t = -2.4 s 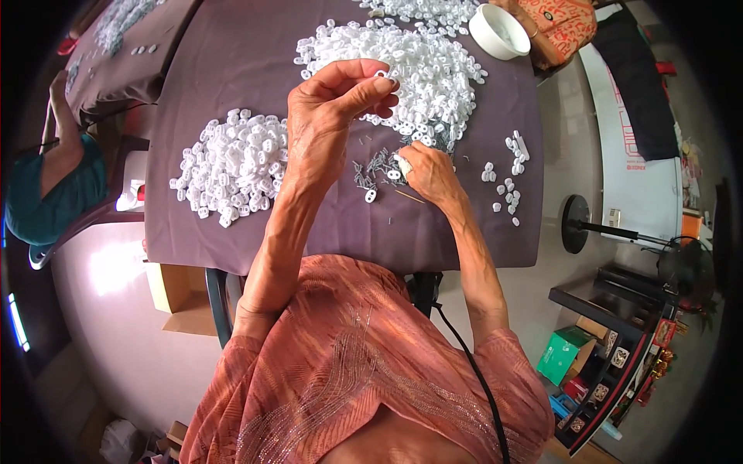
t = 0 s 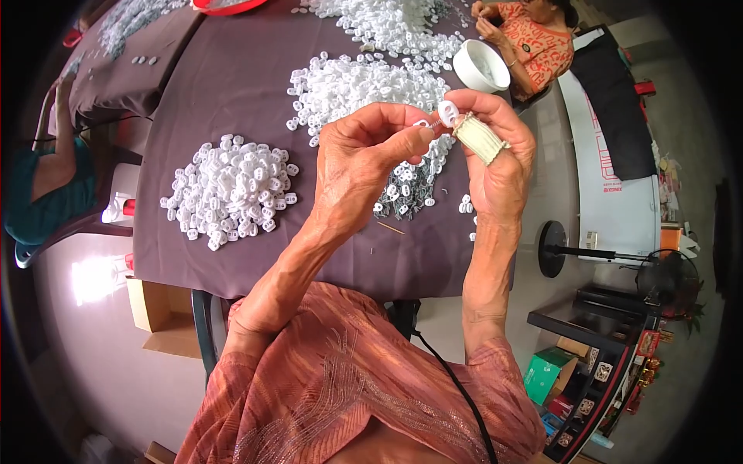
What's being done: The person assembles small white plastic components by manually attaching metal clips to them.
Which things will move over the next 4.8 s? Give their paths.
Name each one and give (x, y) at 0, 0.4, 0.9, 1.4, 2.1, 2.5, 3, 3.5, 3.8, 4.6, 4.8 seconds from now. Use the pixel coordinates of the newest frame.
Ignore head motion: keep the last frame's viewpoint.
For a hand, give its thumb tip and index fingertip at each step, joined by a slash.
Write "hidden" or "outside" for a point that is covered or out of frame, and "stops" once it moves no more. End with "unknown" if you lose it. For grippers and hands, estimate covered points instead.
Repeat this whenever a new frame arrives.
white oval plastic shell: (448, 113) (446, 116) (439, 122) (426, 124) (427, 131) (428, 139) (426, 137) (428, 146) (431, 145) hidden hidden
left hand: (427, 134)/(428, 128) (431, 135)/(430, 131) (433, 137)/(428, 124) (416, 125)/(416, 127) (416, 122)/(420, 129) (417, 128)/(420, 136) (416, 127)/(418, 138) (420, 135)/(423, 142) (421, 136)/(424, 144) (238, 166)/(239, 167) (234, 176)/(230, 173)
right hand: (465, 123)/(454, 96) (465, 128)/(453, 102) (464, 143)/(443, 111) (433, 142)/(433, 109) (427, 152)/(428, 118) (428, 153)/(432, 124) (424, 154)/(432, 127) (428, 154)/(435, 133) (429, 157)/(437, 138) (406, 179)/(399, 171) (394, 186)/(387, 178)

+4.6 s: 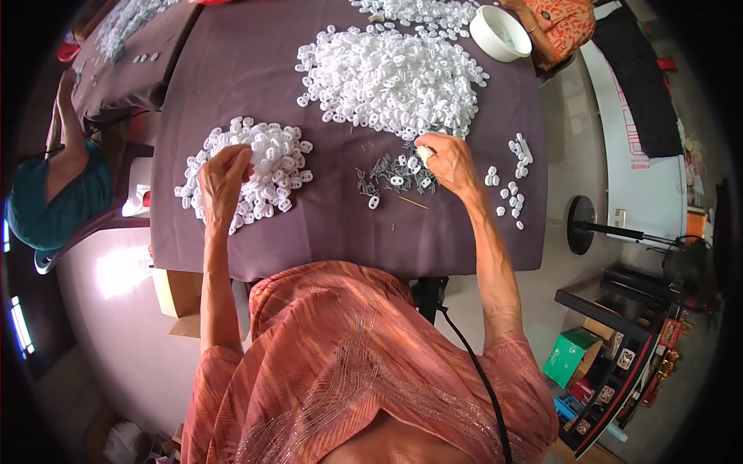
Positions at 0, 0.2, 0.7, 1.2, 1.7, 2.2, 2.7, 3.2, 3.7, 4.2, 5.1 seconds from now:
small white plastic insert: hidden hidden hidden hidden (352, 121) (413, 98) (462, 103) (461, 105) (457, 105) (440, 100) (380, 70)
small metal clip: hidden hidden hidden hidden hidden hidden (479, 107) (474, 109) (469, 110) (450, 105) hidden
left hand: (249, 148)/(250, 149) (246, 159)/(242, 156) (328, 150)/(327, 141) (393, 151)/(393, 149) (349, 125)/(350, 127) (413, 104)/(413, 103) (453, 108)/(459, 104) (455, 114)/(458, 108) (453, 114)/(454, 107) (440, 106)/(442, 103) (378, 75)/(382, 75)
right hand: (427, 151)/(419, 143) (415, 159)/(407, 151) (414, 164)/(413, 157) (412, 150)/(410, 145) (378, 145)/(379, 143) (438, 126)/(431, 112) (496, 110)/(492, 102) (487, 112)/(485, 104) (483, 113)/(480, 104) (472, 114)/(461, 95) (378, 201)/(372, 196)

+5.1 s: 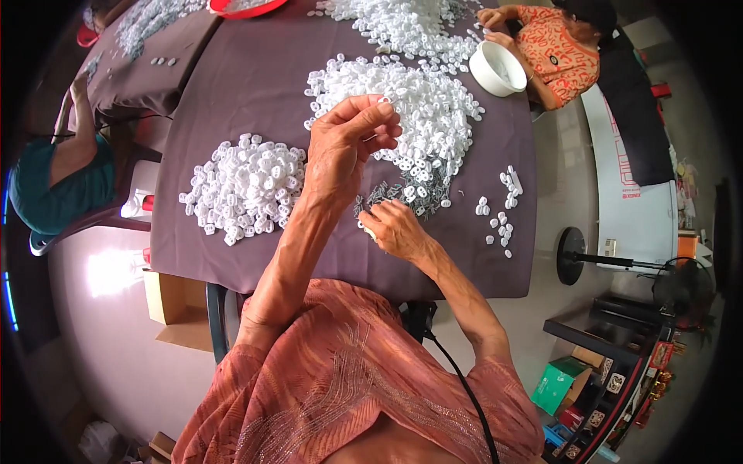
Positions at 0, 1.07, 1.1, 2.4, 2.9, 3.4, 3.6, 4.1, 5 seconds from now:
small white plastic insert: (385, 101) (399, 112) (400, 114) (414, 121) (428, 122) (429, 119) (428, 119) stops
white oval plastic shell: hidden (417, 129) (415, 131) (445, 116) (449, 108) (444, 105) stops
left hand: (384, 105)/(386, 106) (396, 114)/(400, 116) (397, 115)/(401, 116) (413, 125)/(414, 122) (431, 127)/(429, 124) (430, 125)/(427, 123) stops
right hand: (374, 225)/(368, 220) (434, 147)/(431, 125) (436, 148)/(430, 125) (460, 126)/(452, 112) (466, 118)/(460, 99) (469, 121)/(459, 99) (470, 121)/(458, 98) (464, 125)/(454, 101) (460, 120)/(456, 101)

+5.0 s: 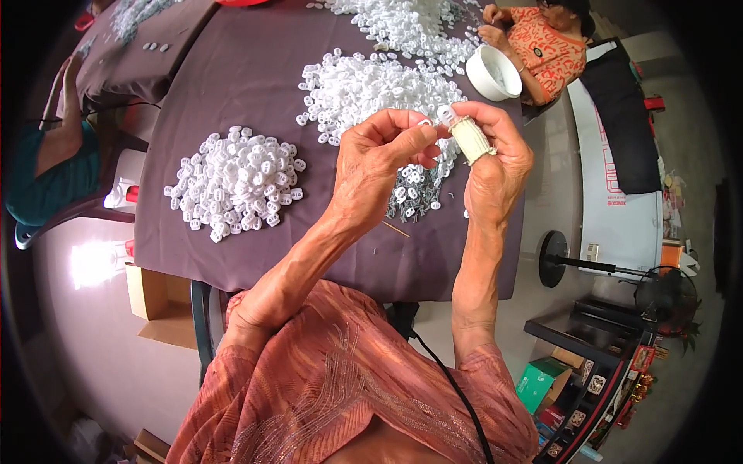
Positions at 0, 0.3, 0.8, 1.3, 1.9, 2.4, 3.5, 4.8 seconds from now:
white oval plastic shell: (446, 115) (445, 115) (440, 115) (440, 115) (440, 113) (434, 113) (420, 118) (425, 135)
left hand: (429, 126)/(431, 129) (430, 125)/(430, 128) (429, 132)/(430, 128) (430, 134)/(430, 129) (427, 130)/(427, 127) (424, 130)/(424, 127) (407, 117)/(414, 121) (413, 126)/(418, 136)
right hand: (462, 126)/(459, 107) (459, 126)/(457, 107) (459, 132)/(453, 107) (459, 133)/(455, 107) (459, 131)/(453, 106) (453, 127)/(450, 107) (425, 140)/(433, 104) (428, 149)/(431, 125)

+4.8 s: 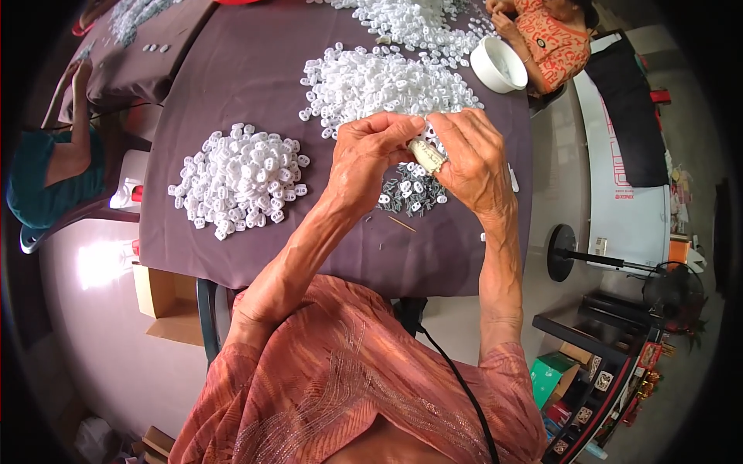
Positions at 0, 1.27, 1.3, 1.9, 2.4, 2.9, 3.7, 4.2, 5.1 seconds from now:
white oval plastic shell: (428, 128) (437, 137) (437, 137) (437, 141) hidden hidden hidden hidden hidden
left hand: (416, 119)/(421, 129) (425, 129)/(433, 138) (425, 129)/(433, 138) (419, 127)/(428, 138) (247, 152)/(248, 154) (322, 165)/(319, 156) (365, 174)/(369, 158) (352, 178)/(355, 167) (341, 155)/(338, 152)
right hand: (432, 143)/(434, 118) (438, 154)/(443, 130) (438, 154)/(444, 130) (432, 157)/(443, 124) (424, 180)/(416, 171) (421, 182)/(408, 169) (413, 172)/(404, 159) (414, 178)/(402, 166) (392, 179)/(388, 174)

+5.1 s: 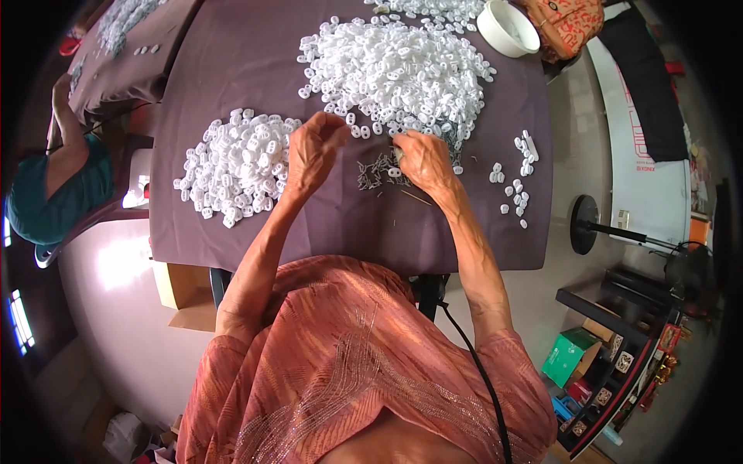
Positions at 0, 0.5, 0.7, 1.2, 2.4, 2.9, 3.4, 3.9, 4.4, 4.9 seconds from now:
small white plastic insert: hidden (348, 125) (349, 127) (353, 127) (442, 85) (447, 100) (448, 103) (443, 101) (442, 100) (432, 91)
small metal clip: hidden hidden hidden hidden (457, 83) (464, 100) (464, 104) (459, 102) (455, 101) (447, 91)
left hand: (346, 129)/(343, 127) (348, 128)/(348, 124) (349, 130)/(350, 126) (351, 128)/(352, 125) (443, 94)/(440, 80) (452, 115)/(447, 91) (453, 119)/(448, 94) (447, 115)/(443, 97) (446, 114)/(442, 96) (438, 104)/(434, 87)
right hand: (403, 151)/(399, 146) (394, 144)/(391, 141) (396, 144)/(391, 140) (389, 133)/(382, 130) (493, 120)/(482, 87) (491, 122)/(480, 91) (479, 117)/(474, 93) (474, 116)/(470, 92) (467, 111)/(464, 91) (468, 95)/(457, 75)

